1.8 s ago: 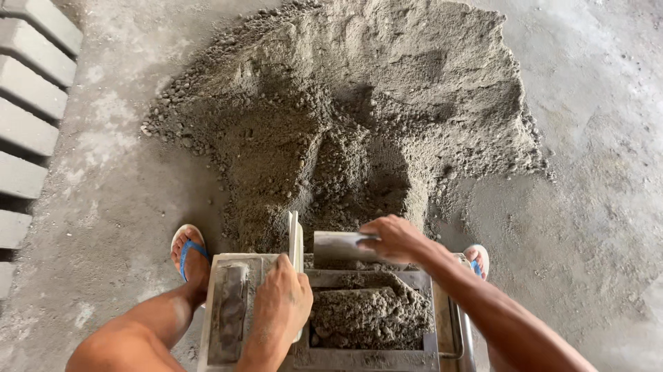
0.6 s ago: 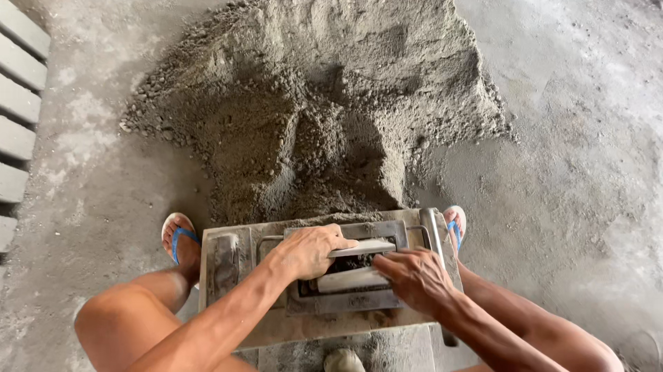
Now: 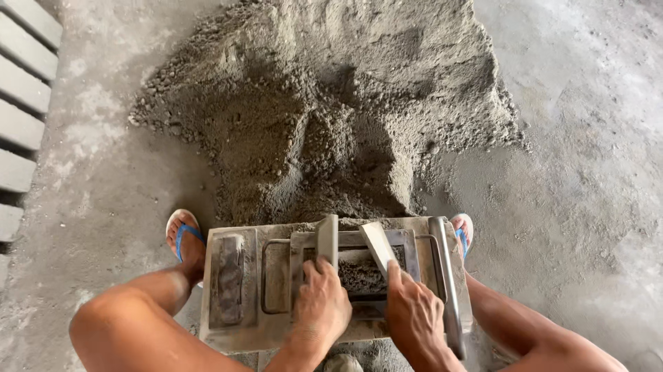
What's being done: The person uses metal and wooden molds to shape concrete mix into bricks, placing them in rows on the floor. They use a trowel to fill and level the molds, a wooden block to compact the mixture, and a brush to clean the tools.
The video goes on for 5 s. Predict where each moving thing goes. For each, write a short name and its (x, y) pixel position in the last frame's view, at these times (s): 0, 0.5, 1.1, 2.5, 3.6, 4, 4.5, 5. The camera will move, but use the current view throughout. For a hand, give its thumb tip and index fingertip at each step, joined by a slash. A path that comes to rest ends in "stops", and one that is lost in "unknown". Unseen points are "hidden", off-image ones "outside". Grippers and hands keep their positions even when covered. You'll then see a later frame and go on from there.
bent metal scoop plate: (327, 244) (364, 241) (302, 166) (320, 178) stops
bent metal scoop plate: (380, 251) (368, 290) (404, 165) (370, 176) stops
wooden tamping block with handle: hidden hidden hidden hidden (5, 332) (344, 266) (367, 264) (356, 269)
steel rod: (444, 279) (444, 279) (444, 279) (444, 279) (444, 279) (438, 285) (448, 278) (531, 280)
left hand: (336, 292)/(324, 269) (336, 256)/(374, 242) (298, 163)/(295, 157) (149, 264)/(154, 265) (10, 313)/(10, 264) (374, 291)/(356, 256) (404, 291)/(388, 261) (397, 297)/(379, 256)
right hand: (403, 289)/(398, 269) (405, 292)/(400, 295) (411, 171)/(414, 168) (317, 216)/(314, 218) (180, 267)/(182, 264) (433, 268)/(451, 255) (440, 265)/(450, 264) (519, 255)/(500, 246)

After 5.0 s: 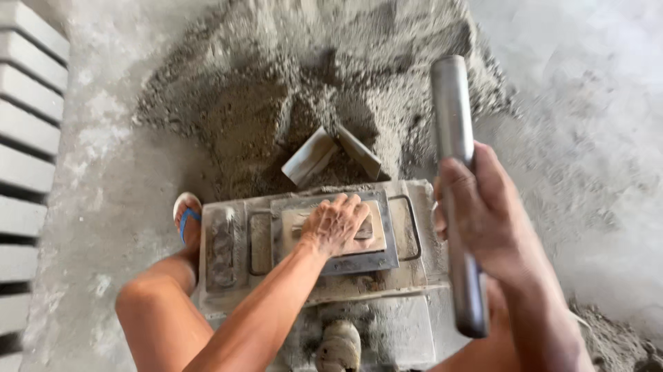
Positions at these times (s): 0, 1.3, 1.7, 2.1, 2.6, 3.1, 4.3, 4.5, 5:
wooden tamping block with handle: (334, 228) (318, 234) (324, 249) (326, 242) (332, 229) (338, 236) outside outside (167, 365)
steel rod: (459, 196) (358, 272) (346, 292) (351, 283) (390, 275) (407, 260) hidden hidden (412, 247)
left hand: (374, 252)/(355, 215) (310, 277)/(299, 219) (311, 276)/(300, 219) (309, 279)/(300, 221) (332, 269)/(324, 221) (353, 260)/(340, 217) outside outside/(144, 365) (293, 216)/(292, 187)
right hand: (450, 176)/(438, 173) (344, 247)/(338, 270) (337, 253)/(334, 285) (339, 259)/(335, 277) (381, 251)/(371, 271) (427, 259)/(423, 270) outside/(130, 369) outside/(87, 371) (358, 235)/(367, 212)

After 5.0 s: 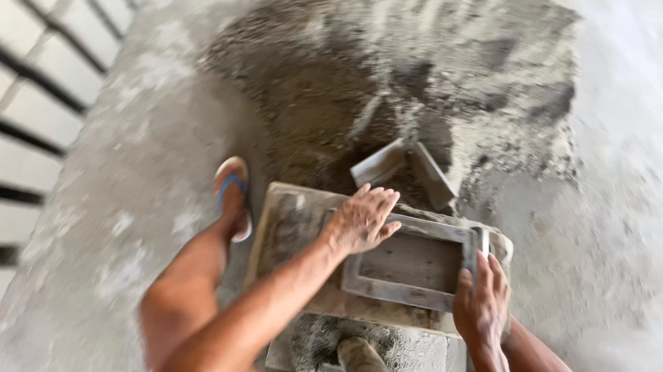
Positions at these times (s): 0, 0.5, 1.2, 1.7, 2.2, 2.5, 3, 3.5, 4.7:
wooden tamping block with handle: (201, 340) (264, 316) stops
flat rectangular trowel: hidden hidden outside outside outside outside (649, 368) (559, 308) (494, 261)
left hand: (401, 234)/(398, 200) (418, 298)/(404, 254) outside outside outside outside (498, 250)/(495, 230) (403, 254)/(401, 226) (400, 244)/(399, 218)
right hand: (463, 276)/(474, 254) (429, 234)/(447, 207) outside outside outside outside outside (540, 324)/(538, 325) (511, 263)/(514, 256)

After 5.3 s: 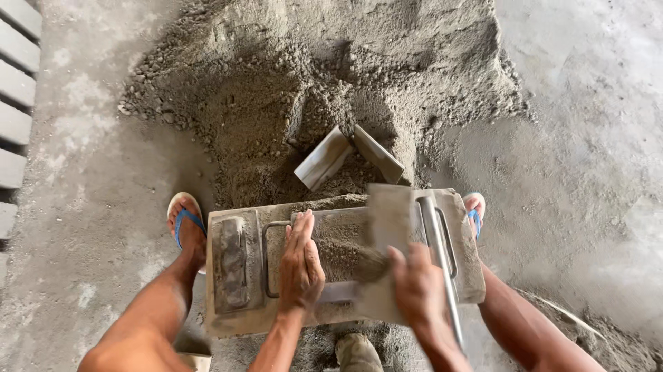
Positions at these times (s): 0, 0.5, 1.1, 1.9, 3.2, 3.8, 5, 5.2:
flat rectangular trowel: (388, 251) (368, 262) (435, 218) (341, 277) outside hidden hidden hidden
metal press plate with handle: (234, 261) (234, 261) (234, 261) (234, 261) (234, 261) (234, 261) (378, 248) (379, 247)
left hand: (308, 249)/(309, 220) (309, 247)/(307, 219) (324, 245)/(321, 216) (293, 255)/(295, 222) outside (412, 237)/(409, 247) (397, 278)/(376, 240) (398, 277)/(382, 237)
right hand: (397, 258)/(407, 260) (375, 267)/(397, 243) (442, 226)/(447, 230) (352, 277)/(372, 264) outside (434, 248)/(424, 237) (467, 272)/(457, 276) (464, 272)/(454, 273)

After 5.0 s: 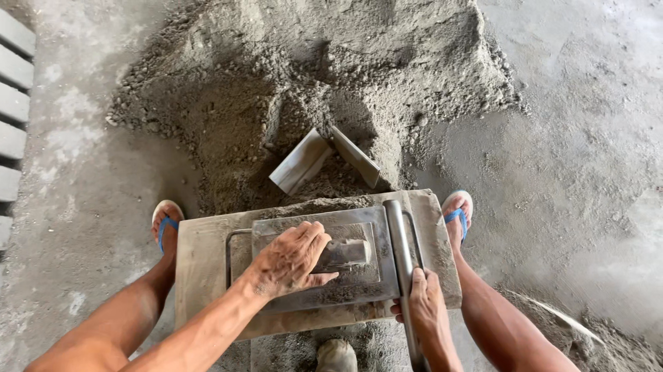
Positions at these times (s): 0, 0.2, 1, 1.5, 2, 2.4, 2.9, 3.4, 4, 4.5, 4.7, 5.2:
steel rod: (405, 279) (406, 280) (404, 283) (322, 286) (322, 293) (333, 316) (335, 314) (338, 309) (435, 243) (421, 247) stops
metal press plate with handle: (331, 253) (336, 252) (327, 250) (308, 254) (311, 259) (320, 255) (319, 250) (315, 257) (323, 258) (323, 256) (319, 277) outside
metal brick mold with handles: (326, 258) (326, 258) (326, 258) (326, 258) (326, 258) (326, 258) (326, 258) (326, 258) (328, 263) (327, 258) (323, 278) outside
left hand: (339, 285)/(322, 246) (343, 283)/(332, 242) (352, 276)/(338, 225) (307, 303)/(288, 239) (307, 300)/(286, 238) (304, 307)/(288, 240) (309, 308)/(289, 239) (304, 306)/(285, 239) (237, 234)/(239, 240) (235, 228)/(240, 245) (250, 223)/(244, 233) outside
right hand: (421, 275)/(415, 279) (421, 275)/(414, 276) (393, 255)/(410, 232) (318, 287)/(309, 283) (319, 294)/(308, 301) (322, 288)/(325, 295) (319, 288)/(323, 311) (326, 293)/(327, 306) (429, 241)/(440, 261) (405, 220)/(404, 211) (407, 260)/(405, 257) (451, 365)/outside

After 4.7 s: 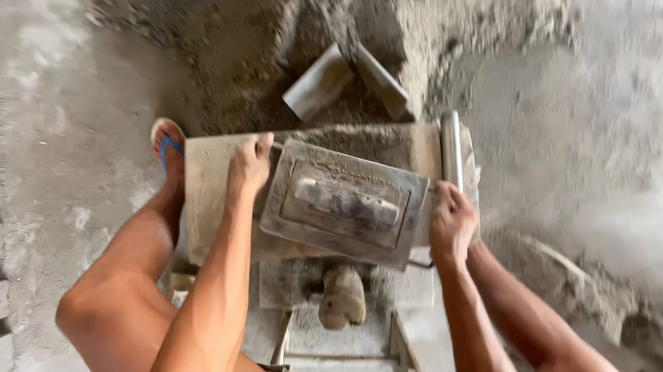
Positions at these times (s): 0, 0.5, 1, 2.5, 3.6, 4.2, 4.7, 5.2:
metal press plate with handle: (345, 204) (359, 338) (359, 361) (211, 195) (221, 197) hidden hidden hidden
metal brick mold with handles: (345, 206) (359, 337) (350, 284) (348, 267) (348, 267) hidden hidden hidden
molded concrete brick: hidden hidden (340, 308) (340, 308) (362, 326) hidden hidden hidden
left hand: (271, 141)/(261, 153) (268, 297)/(266, 315) (285, 273)/(287, 278) (245, 201)/(215, 198) (281, 277)/(318, 287) unknown
right hand: (444, 192)/(440, 189) (470, 294)/(453, 311) (418, 272)/(414, 271) (247, 184)/(231, 146) (422, 292)/(393, 289) unknown

